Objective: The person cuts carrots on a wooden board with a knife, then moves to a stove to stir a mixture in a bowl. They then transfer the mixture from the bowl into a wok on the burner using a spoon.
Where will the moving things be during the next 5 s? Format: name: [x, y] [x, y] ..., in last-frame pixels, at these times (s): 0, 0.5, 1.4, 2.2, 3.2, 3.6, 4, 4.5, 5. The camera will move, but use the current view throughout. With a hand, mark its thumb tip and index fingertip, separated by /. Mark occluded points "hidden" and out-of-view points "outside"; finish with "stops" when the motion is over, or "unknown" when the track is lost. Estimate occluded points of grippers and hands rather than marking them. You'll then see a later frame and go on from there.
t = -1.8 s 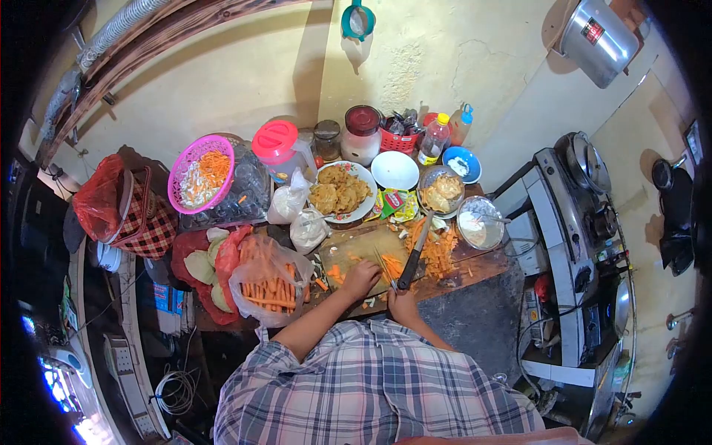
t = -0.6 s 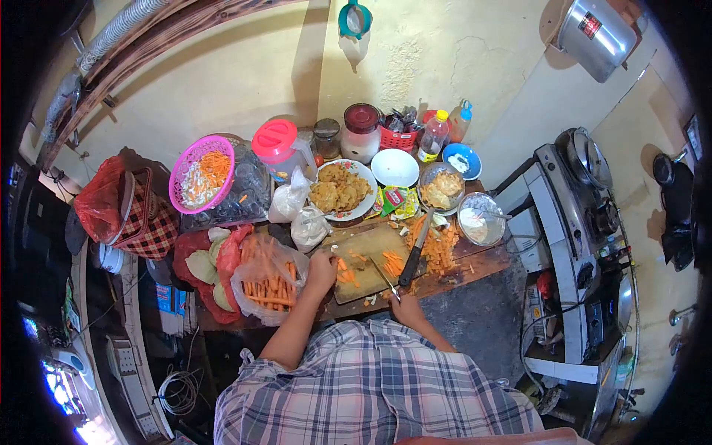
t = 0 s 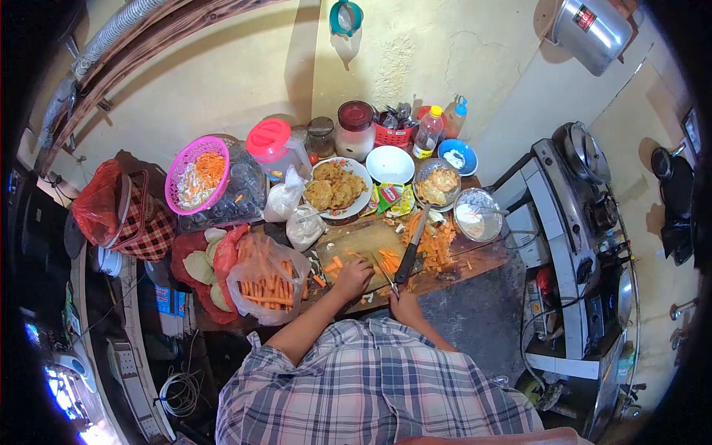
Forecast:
left hand: [371, 278]/[372, 272] [372, 280]/[373, 270] [369, 280]/[372, 271] [368, 281]/[373, 271] [388, 290]/[391, 270] [377, 272]/[372, 249] [339, 265]/[337, 255] [375, 280]/[375, 268] [372, 278]/[371, 276]

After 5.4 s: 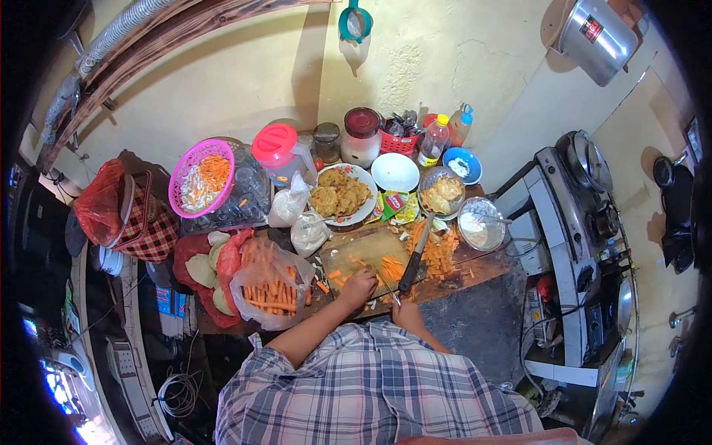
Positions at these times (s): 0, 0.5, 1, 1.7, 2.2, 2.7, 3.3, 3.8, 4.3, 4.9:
left hand: [375, 286]/[375, 285] [375, 285]/[375, 283] [375, 286]/[374, 283] [375, 286]/[374, 284] [375, 287]/[375, 283] [375, 288]/[374, 285] [376, 287]/[374, 283] [375, 287]/[373, 284] [376, 289]/[376, 283] [362, 270]/[363, 265]

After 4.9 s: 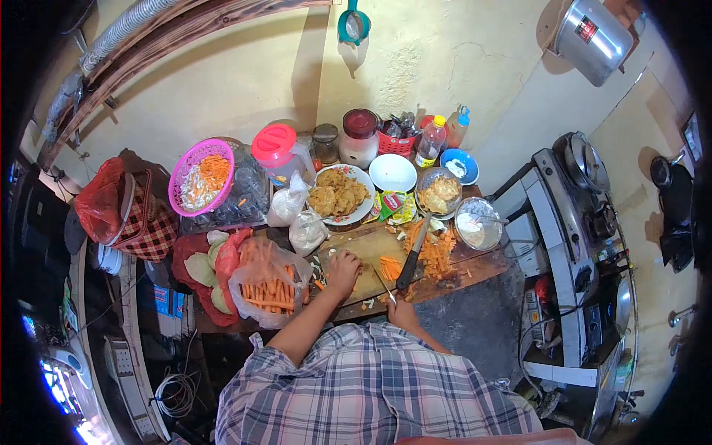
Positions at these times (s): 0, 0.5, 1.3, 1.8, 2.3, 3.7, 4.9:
left hand: [360, 269]/[361, 264] [371, 278]/[370, 275] [372, 281]/[372, 278] [372, 281]/[371, 278] [355, 271]/[357, 264] [331, 262]/[332, 259] [369, 282]/[367, 281]

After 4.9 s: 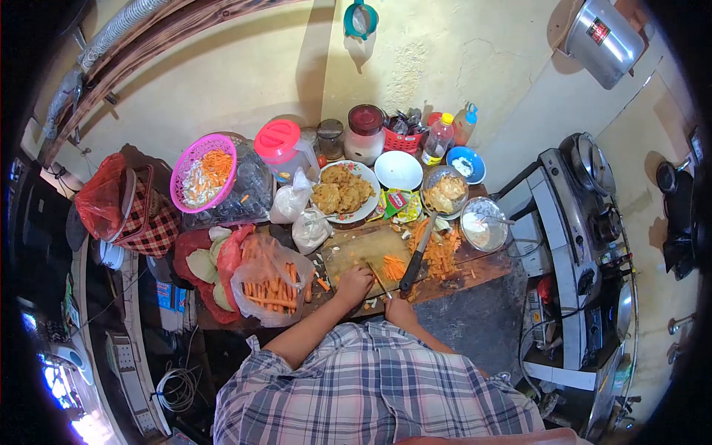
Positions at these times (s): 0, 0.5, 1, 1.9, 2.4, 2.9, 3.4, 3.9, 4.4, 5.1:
left hand: [372, 282]/[370, 280] [371, 283]/[370, 281] [371, 284]/[370, 280] [370, 285]/[370, 280] [372, 288]/[371, 280] [346, 279]/[344, 266] [350, 277]/[345, 272] [372, 286]/[368, 278] [376, 284]/[375, 280] [375, 284]/[373, 281]

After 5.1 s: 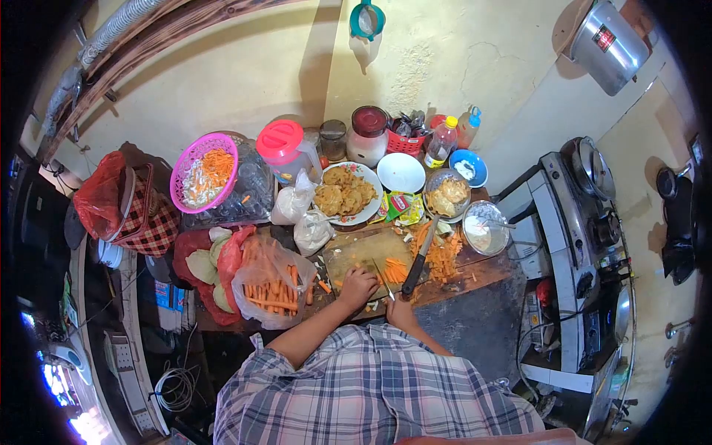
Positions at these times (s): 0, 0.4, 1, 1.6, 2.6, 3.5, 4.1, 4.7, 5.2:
left hand: [377, 287]/[375, 284] [378, 287]/[376, 283] [378, 287]/[376, 284] [378, 289]/[377, 285] [378, 290]/[377, 286] [379, 290]/[375, 287] [382, 283]/[384, 278] [341, 289]/[340, 284] [378, 279]/[376, 279]

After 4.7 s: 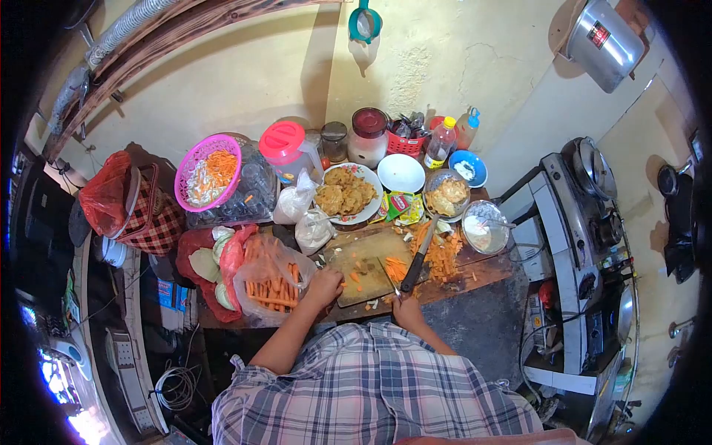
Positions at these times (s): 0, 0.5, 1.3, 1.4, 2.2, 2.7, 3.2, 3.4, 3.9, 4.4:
left hand: [341, 287]/[340, 282] [378, 278]/[376, 277] [376, 278]/[377, 277] [377, 279]/[377, 276] [375, 290]/[377, 279] stops

